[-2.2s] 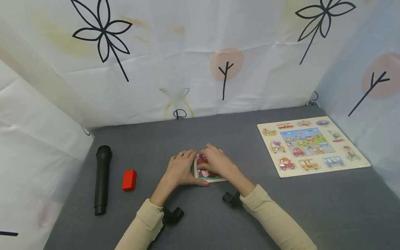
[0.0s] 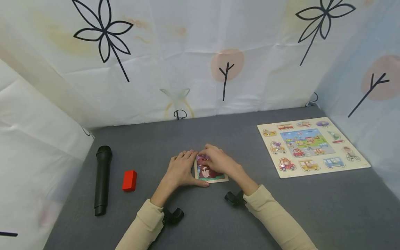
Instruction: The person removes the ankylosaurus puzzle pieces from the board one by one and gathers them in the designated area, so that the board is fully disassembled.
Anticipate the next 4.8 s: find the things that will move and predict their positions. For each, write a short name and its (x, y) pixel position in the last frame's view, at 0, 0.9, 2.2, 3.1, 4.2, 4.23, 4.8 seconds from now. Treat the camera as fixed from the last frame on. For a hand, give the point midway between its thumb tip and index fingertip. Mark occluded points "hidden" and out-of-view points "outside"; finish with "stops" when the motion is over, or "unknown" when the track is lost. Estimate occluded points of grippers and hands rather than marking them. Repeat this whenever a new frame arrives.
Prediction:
purple and red corner puzzle piece: (202, 158) (214, 154) (229, 150) stops
right hand: (199, 161) (212, 154) (229, 151) (216, 152) (202, 164) stops

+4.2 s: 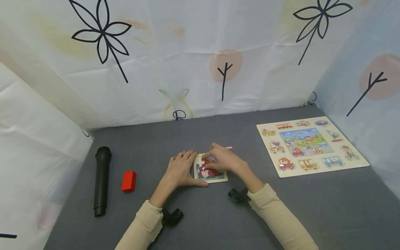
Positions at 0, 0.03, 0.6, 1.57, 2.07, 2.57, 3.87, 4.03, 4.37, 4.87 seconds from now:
purple and red edge puzzle piece: (209, 159) (209, 159) (209, 159) (210, 158) (210, 158) (213, 156) (241, 148) stops
right hand: (202, 164) (202, 164) (202, 165) (205, 162) (206, 160) (209, 157) (239, 149) (239, 150) (239, 149) (228, 151)

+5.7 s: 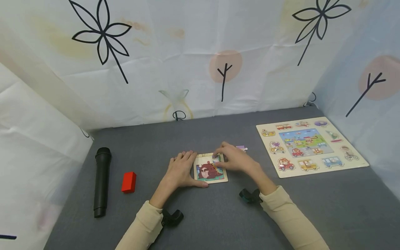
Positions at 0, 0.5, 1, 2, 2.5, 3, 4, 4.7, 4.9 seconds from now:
purple, white and green corner puzzle piece: (217, 159) (217, 159) (217, 159) (217, 159) (217, 160) (218, 159) (249, 147) (252, 149) (252, 148)
right hand: (213, 163) (213, 164) (213, 165) (213, 162) (214, 160) (215, 158) (248, 146) (252, 148) (248, 148)

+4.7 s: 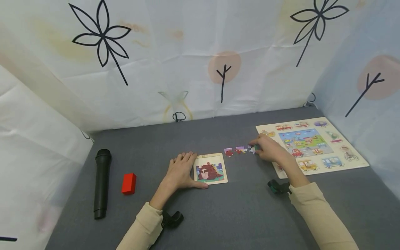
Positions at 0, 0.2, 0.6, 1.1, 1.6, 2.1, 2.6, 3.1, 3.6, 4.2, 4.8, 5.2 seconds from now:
blue and pink edge puzzle piece: (201, 170) (201, 170) (201, 170) (201, 170) (201, 170) (201, 169) (200, 169) (201, 169) (205, 165) (226, 162) (230, 162) (229, 162)
right hand: (252, 148) (248, 148) (234, 152) (213, 162) (201, 172) (197, 175) (197, 174) (197, 172) (202, 168) (223, 163) (228, 164) (224, 163)

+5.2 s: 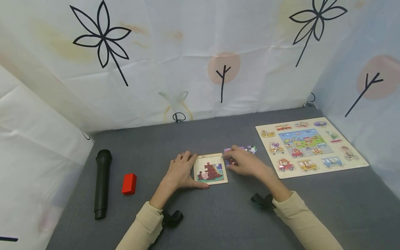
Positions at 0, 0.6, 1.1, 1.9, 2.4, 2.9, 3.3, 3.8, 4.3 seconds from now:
dark red centre puzzle piece: (209, 168) (209, 168) (209, 168) (209, 168) (209, 168) (209, 167) (210, 167) (217, 164) (237, 159)
right hand: (224, 163) (209, 168) (203, 172) (204, 173) (205, 173) (204, 173) (206, 170) (216, 165) (236, 161)

